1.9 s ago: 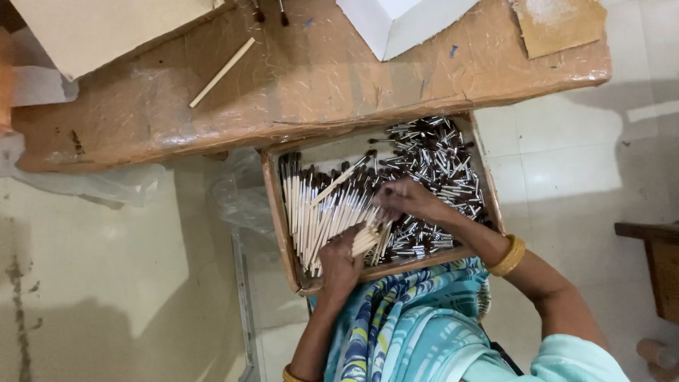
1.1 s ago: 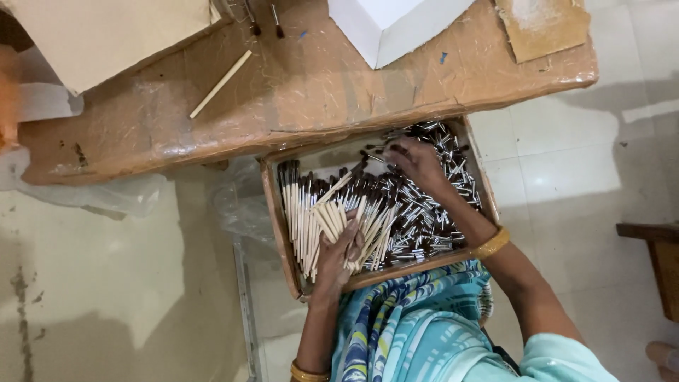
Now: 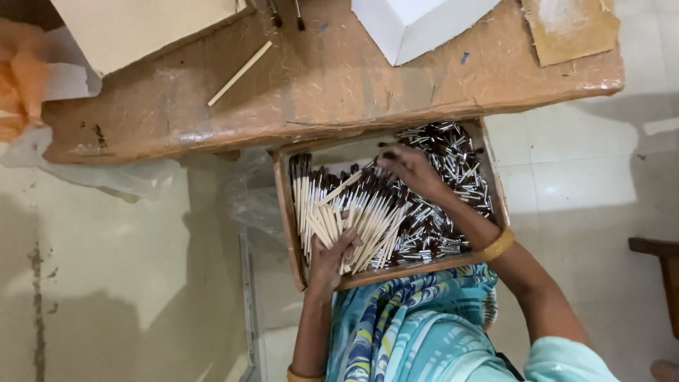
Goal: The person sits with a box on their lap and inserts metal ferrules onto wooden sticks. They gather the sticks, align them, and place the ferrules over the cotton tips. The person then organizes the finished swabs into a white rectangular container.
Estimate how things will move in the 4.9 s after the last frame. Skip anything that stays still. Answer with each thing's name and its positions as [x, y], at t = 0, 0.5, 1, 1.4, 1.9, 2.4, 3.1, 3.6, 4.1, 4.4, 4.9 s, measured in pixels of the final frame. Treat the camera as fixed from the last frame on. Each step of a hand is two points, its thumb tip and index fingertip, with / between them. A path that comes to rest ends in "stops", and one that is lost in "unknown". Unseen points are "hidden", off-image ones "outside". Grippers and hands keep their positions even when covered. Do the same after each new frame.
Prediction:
bunch of bare wooden sticks: [328, 226] [355, 229] [301, 242] [326, 225] [331, 228] [349, 210] [326, 234] [329, 224] [348, 211] [370, 224] [332, 228]
left hand: [351, 230]/[349, 216] [370, 229]/[370, 230] [318, 233]/[323, 245] [345, 227]/[344, 218] [346, 232]/[348, 227] [368, 214]/[373, 204] [334, 239]/[336, 229] [347, 227]/[347, 211] [366, 216]/[371, 211] [361, 228]/[362, 218] [346, 233]/[352, 224]
right hand: [382, 161]/[380, 160] [385, 190]/[385, 193] [375, 164]/[358, 155] [353, 188]/[339, 183] [397, 151]/[397, 153] [395, 169]/[391, 175] [387, 173]/[397, 177] [397, 152]/[394, 148] [387, 182]/[387, 183] [380, 188]/[381, 194] [386, 156]/[387, 154]

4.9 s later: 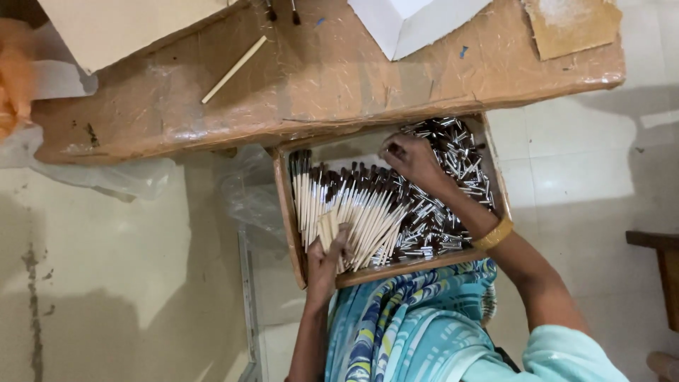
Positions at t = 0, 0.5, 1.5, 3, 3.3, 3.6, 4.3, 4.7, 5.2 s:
bunch of bare wooden sticks: [329, 230] [342, 219] [330, 226] [331, 219] [332, 220] [335, 216] [342, 221] [330, 234] [334, 220]
left hand: [342, 235]/[349, 226] [364, 226]/[368, 216] [343, 232]/[347, 226] [344, 217]/[347, 205] [350, 221]/[346, 207] [350, 218]/[357, 206] [360, 225]/[367, 216] [331, 235]/[339, 225] [351, 228]/[356, 213]
right hand: [382, 156]/[383, 154] [390, 180]/[387, 184] [401, 145]/[406, 139] [395, 150]/[397, 156] [376, 154]/[374, 149] [380, 173]/[375, 176] [385, 195]/[384, 199] [391, 149]/[381, 135] [380, 175]/[379, 170]

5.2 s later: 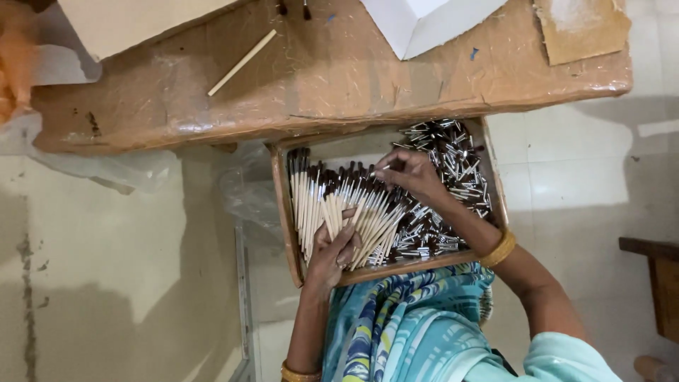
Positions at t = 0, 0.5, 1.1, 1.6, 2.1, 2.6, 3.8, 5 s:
bunch of bare wooden sticks: [333, 218] [344, 220] [318, 230] [343, 218] [340, 229] [328, 226] [336, 228] [355, 211]
left hand: [349, 226]/[355, 211] [363, 227]/[366, 214] [327, 238]/[332, 238] [361, 225]/[366, 218] [339, 232]/[337, 220] [341, 232]/[340, 217] [337, 232]/[341, 219] [366, 221]/[371, 211]
right hand: [379, 174]/[378, 169] [377, 192]/[375, 195] [396, 145]/[394, 134] [383, 185]/[382, 187] [395, 152]/[389, 154] [391, 148]/[392, 123] [401, 151]/[394, 155] [394, 178]/[390, 182]

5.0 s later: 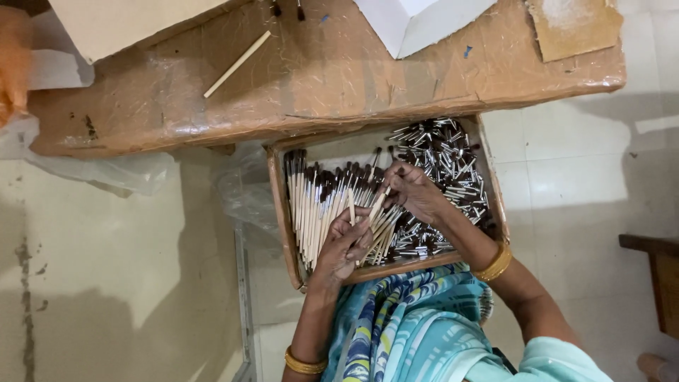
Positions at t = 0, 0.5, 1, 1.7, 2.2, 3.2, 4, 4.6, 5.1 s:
bunch of bare wooden sticks: [353, 212] [370, 217] [325, 236] [360, 219] hidden hidden hidden hidden hidden
large bunch of assembled brushes: [332, 207] [332, 207] [332, 207] [332, 207] [329, 208] [339, 215] [342, 218] [361, 236] [330, 76]
left hand: [365, 222]/[370, 212] [364, 222]/[368, 208] [330, 243]/[325, 229] [357, 229]/[362, 226] [329, 225]/[301, 206] [354, 228]/[331, 201] [350, 237]/[337, 218] [375, 267]/[364, 250] [349, 138]/[274, 106]
right hand: [392, 179]/[389, 182] [384, 186]/[383, 190] [392, 145]/[386, 132] [368, 198]/[368, 200] [383, 237]/[378, 216] [353, 210]/[370, 202] [349, 235]/[377, 211] [374, 257]/[385, 242] [341, 120]/[349, 99]

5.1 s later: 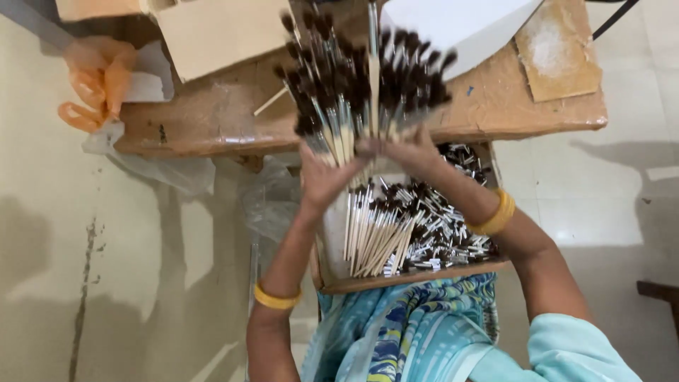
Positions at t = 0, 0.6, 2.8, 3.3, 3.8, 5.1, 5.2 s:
large bunch of assembled brushes: [361, 104] [353, 72] hidden hidden hidden hidden hidden
small bunch of assembled brushes: [377, 231] [377, 231] [377, 231] [370, 222] [357, 216] [360, 226] [364, 230]
left hand: [371, 157]/[310, 130] [355, 107]/[345, 83] [250, 77]/[247, 75] [385, 234]/[345, 196] [354, 224]/[331, 190] [360, 232]/[362, 216] [372, 232]/[379, 210]
right hand: [366, 143]/[373, 128] [352, 99]/[355, 78] [258, 63]/[251, 37] [384, 223]/[376, 214] [397, 197]/[376, 199] [400, 229]/[385, 218] [391, 225]/[387, 214]

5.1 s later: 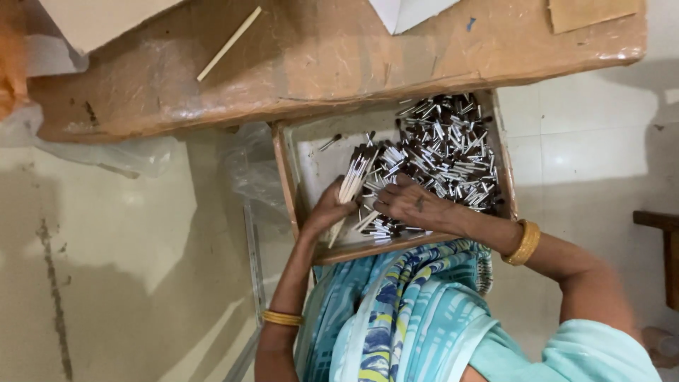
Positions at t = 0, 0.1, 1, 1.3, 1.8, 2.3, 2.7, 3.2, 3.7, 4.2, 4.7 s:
small bunch of assembled brushes: [353, 183] [362, 188] [381, 228] [367, 195] [366, 199] [358, 203] [357, 204] [362, 207] [363, 203] [366, 204] [388, 188]
left hand: [353, 206]/[354, 187] [365, 209]/[372, 184] [385, 227]/[380, 211] [375, 205]/[378, 194] [379, 206]/[374, 193] [367, 205]/[342, 202] [360, 212]/[361, 206] [361, 224]/[370, 218] [356, 220]/[355, 207] [362, 208]/[375, 202] [325, 200]/[356, 178]
right hand: [396, 204]/[379, 194] [386, 200]/[381, 189] [360, 180]/[349, 182] [386, 190]/[380, 174] [374, 194]/[371, 176] [378, 215]/[373, 203] [370, 216]/[367, 190] [371, 233]/[368, 221] [373, 227]/[371, 208] [370, 232]/[370, 216] [359, 202]/[361, 191]

